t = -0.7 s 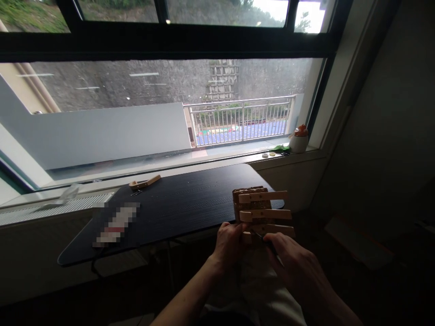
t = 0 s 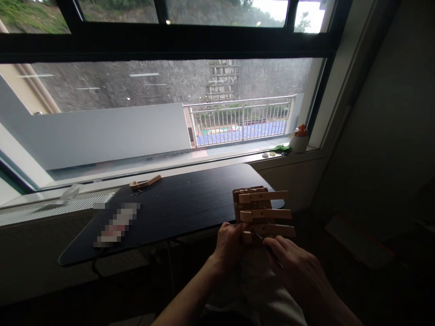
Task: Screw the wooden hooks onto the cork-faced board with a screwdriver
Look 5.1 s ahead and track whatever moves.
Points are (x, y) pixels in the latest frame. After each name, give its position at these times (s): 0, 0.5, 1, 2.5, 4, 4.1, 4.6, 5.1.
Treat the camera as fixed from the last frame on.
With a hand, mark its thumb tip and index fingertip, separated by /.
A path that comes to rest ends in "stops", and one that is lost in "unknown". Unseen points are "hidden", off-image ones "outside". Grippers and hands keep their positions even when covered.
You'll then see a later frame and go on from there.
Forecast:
black-handled screwdriver: (267, 245) (271, 246) (270, 243) (270, 246) (264, 250) (271, 246) (273, 219) (267, 219)
right hand: (271, 249)/(263, 243) (273, 248)/(266, 240) (272, 246)/(268, 240) (273, 249)/(265, 243) (267, 253)/(258, 245) (276, 248)/(267, 240) (270, 221)/(266, 222) (264, 218)/(262, 222)

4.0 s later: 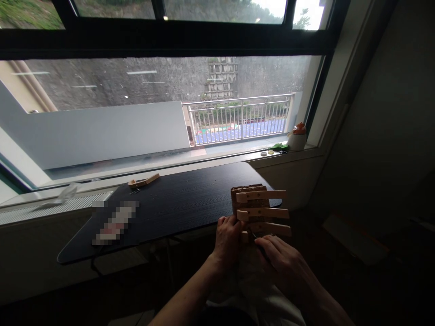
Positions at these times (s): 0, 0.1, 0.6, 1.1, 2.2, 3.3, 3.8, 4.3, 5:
black-handled screwdriver: (261, 246) (268, 243) (270, 216) (264, 217) (268, 220) (286, 239) (273, 241) (271, 239) (264, 236)
right hand: (264, 250)/(255, 242) (273, 245)/(264, 237) (267, 219)/(263, 219) (261, 215)/(260, 219) (263, 219)/(262, 223) (290, 246)/(281, 233) (275, 244)/(267, 236) (273, 243)/(266, 235) (265, 237)/(261, 237)

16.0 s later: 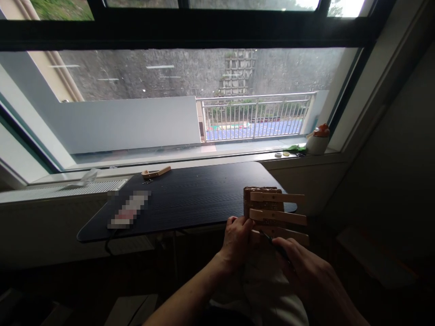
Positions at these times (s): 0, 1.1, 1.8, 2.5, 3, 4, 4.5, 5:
black-handled screwdriver: (277, 245) (285, 242) (287, 241) (287, 241) (282, 246) (283, 243) (287, 241) (282, 247)
right hand: (282, 252)/(273, 241) (283, 246)/(280, 237) (285, 246)/(283, 237) (284, 245)/(281, 236) (280, 248)/(277, 241) (282, 246)/(279, 237) (284, 245)/(282, 238) (285, 249)/(277, 240)

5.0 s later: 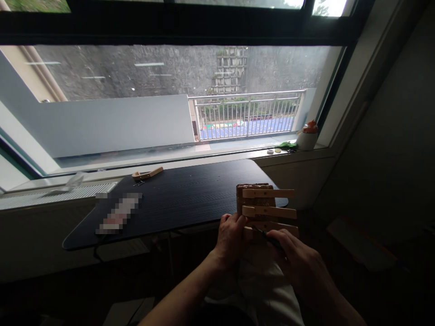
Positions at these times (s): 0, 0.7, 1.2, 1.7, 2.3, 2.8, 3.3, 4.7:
black-handled screwdriver: (272, 241) (274, 238) (275, 236) (281, 233) (274, 236) (273, 241) (276, 236) (280, 235)
right hand: (274, 243)/(267, 235) (277, 243)/(270, 234) (278, 241)/(272, 230) (278, 236)/(277, 228) (274, 241)/(269, 234) (272, 242)/(267, 235) (273, 238)/(273, 231) (278, 238)/(276, 231)

